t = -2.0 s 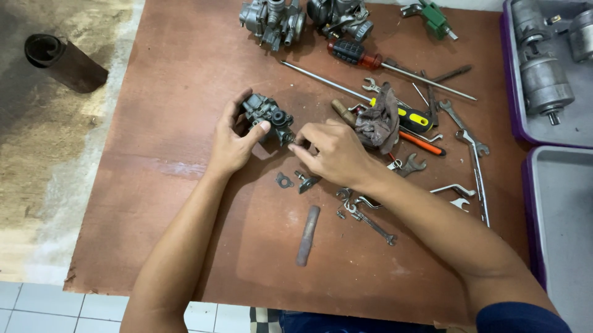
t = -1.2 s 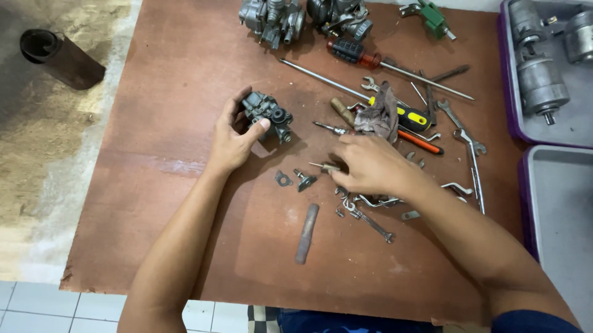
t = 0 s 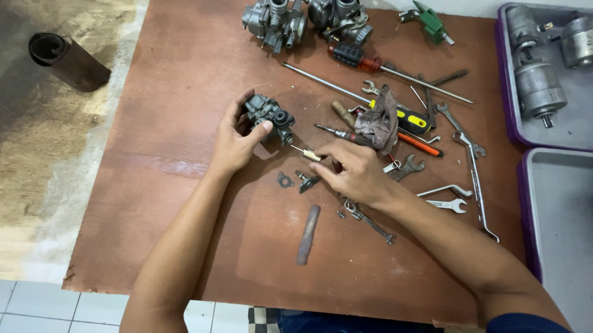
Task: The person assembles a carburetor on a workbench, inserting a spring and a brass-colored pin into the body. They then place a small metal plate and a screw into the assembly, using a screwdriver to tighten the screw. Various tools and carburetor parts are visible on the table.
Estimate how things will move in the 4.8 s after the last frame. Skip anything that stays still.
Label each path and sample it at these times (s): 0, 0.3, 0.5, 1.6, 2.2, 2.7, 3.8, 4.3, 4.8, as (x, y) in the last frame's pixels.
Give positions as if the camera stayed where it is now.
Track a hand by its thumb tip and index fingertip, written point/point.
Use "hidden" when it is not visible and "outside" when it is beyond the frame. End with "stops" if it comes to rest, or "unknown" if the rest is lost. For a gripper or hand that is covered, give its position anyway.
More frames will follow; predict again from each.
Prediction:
small dark gray carburetor body: (269, 118) (269, 118) (269, 118) (269, 117) (269, 117) (269, 116) (292, 134) (303, 127) (290, 130)
brass plunger with needle pin: (309, 154) (308, 154) (306, 151) (293, 141) (291, 139) (290, 137) hidden hidden hidden
left hand: (274, 125)/(252, 89) (274, 125)/(253, 91) (274, 126)/(253, 90) (274, 126)/(253, 90) (273, 125)/(253, 90) (272, 124)/(252, 90) (271, 127)/(276, 132) (299, 155)/(285, 112) (302, 158)/(288, 99)
right hand: (314, 161)/(316, 155) (313, 162)/(316, 157) (310, 159)/(314, 155) (293, 151)/(299, 150) (292, 147)/(293, 144) (290, 144)/(293, 143) (302, 122)/(298, 111) (331, 109)/(328, 95) (317, 112)/(315, 99)

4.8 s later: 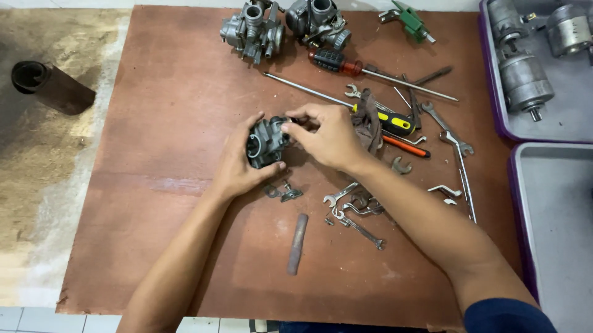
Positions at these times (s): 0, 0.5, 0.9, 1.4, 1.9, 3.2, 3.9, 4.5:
small dark gray carburetor body: (268, 142) (258, 142) (256, 143) (254, 142) (250, 144) (237, 145) (235, 153) (240, 152)
brass plunger with needle pin: hidden (284, 127) (280, 133) (276, 135) (271, 139) hidden hidden hidden
left hand: (282, 170)/(263, 112) (272, 161)/(257, 118) (271, 162)/(256, 119) (269, 162)/(255, 121) (266, 165)/(254, 122) (254, 154)/(247, 121) (223, 138)/(245, 117) (260, 161)/(248, 116)
right hand: (289, 125)/(286, 111) (284, 132)/(281, 116) (279, 137)/(279, 126) (284, 138)/(277, 128) (274, 145)/(270, 138) (247, 159)/(238, 118) (242, 170)/(237, 118) (251, 169)/(243, 124)

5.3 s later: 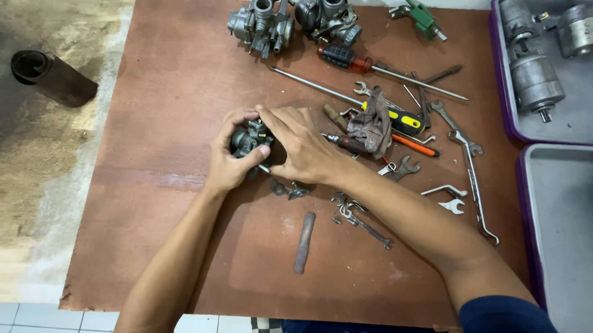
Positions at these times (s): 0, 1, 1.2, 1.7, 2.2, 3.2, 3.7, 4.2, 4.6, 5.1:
left hand: (273, 150)/(258, 116) (265, 143)/(258, 120) (264, 145)/(258, 122) (266, 142)/(258, 116) (264, 142)/(257, 116) (262, 144)/(259, 120) (262, 142)/(258, 119) stops
right hand: (266, 164)/(257, 106) (269, 167)/(257, 106) (287, 160)/(281, 141) (278, 197)/(285, 189) (282, 211)/(282, 191) (286, 143)/(259, 125) (288, 145)/(258, 122) (282, 207)/(286, 191) (294, 179)/(296, 180) (307, 196)/(307, 192)

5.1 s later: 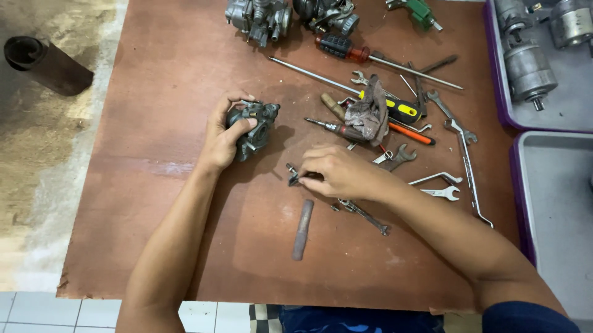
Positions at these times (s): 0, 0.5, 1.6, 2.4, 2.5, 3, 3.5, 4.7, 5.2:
small metal cover plate with fitting: (295, 177) (292, 174) (290, 109) (266, 100) (268, 96) (287, 84) (269, 99) (258, 110) (256, 112)
left hand: (258, 123)/(254, 98) (261, 125)/(257, 100) (261, 125)/(258, 100) (263, 128)/(260, 102) (264, 128)/(260, 102) (264, 131)/(260, 105) (264, 131)/(261, 105) (262, 131)/(242, 113) (263, 133)/(254, 99)
right hand: (305, 182)/(305, 177) (299, 177)/(296, 172) (299, 114)/(296, 107) (271, 101)/(273, 101) (274, 100)/(275, 98) (292, 84)/(294, 71) (275, 109)/(276, 89) (267, 119)/(266, 113) (264, 118)/(260, 113)

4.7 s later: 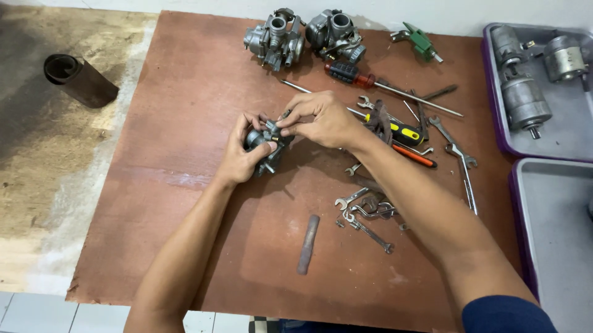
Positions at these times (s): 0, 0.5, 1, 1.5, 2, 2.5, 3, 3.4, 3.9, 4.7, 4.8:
small dark gray carburetor body: (265, 149) (264, 149) (265, 150) (265, 148) (264, 151) (259, 158) (257, 168) (255, 166) stops
small metal cover plate with fitting: (273, 126) (272, 127) (273, 128) (272, 126) (273, 128) (265, 141) (258, 155) (253, 154) (255, 147) (251, 155) (250, 155)
left hand: (275, 146)/(258, 129) (276, 147)/(269, 116) (279, 146)/(273, 117) (279, 146)/(274, 120) (278, 147)/(272, 122) (272, 160)/(267, 130) (268, 169)/(257, 145) (268, 162)/(259, 124) (274, 160)/(269, 136) (278, 173)/(265, 151) (276, 174)/(265, 152)
right hand: (281, 134)/(281, 128) (279, 133)/(276, 128) (282, 134)/(276, 127) (282, 131)/(277, 127) (281, 133)/(275, 127) (276, 142)/(268, 139) (269, 154)/(258, 155) (266, 151)/(253, 151) (262, 153)/(254, 126) (257, 155)/(245, 154) (258, 154)/(244, 153)

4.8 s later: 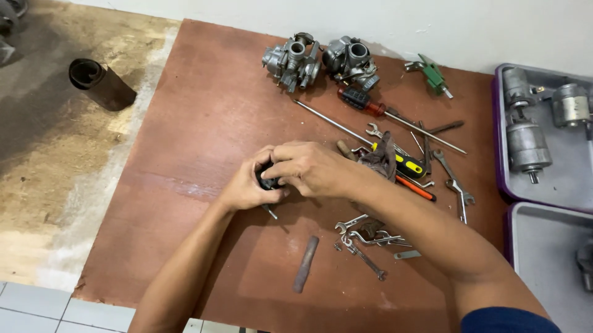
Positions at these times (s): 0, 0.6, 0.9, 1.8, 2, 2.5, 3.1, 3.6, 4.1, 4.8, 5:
small metal screw: (337, 246) (337, 246) (337, 246) (337, 246) (337, 246) (319, 217) (289, 172) (278, 170) (280, 176) stops
left hand: (290, 197)/(281, 175) (292, 201)/(292, 162) (288, 191)/(290, 166) (289, 188)/(289, 173) (288, 189)/(286, 174) (286, 191)/(284, 176) (285, 196)/(284, 181) stops
right hand: (275, 179)/(263, 177) (276, 181)/(266, 178) (278, 178)/(264, 179) (338, 172)/(331, 161) (355, 194)/(353, 190) (341, 250)/(345, 246) (297, 170)/(294, 171) (292, 165)/(283, 170) (285, 173)/(286, 172) stops

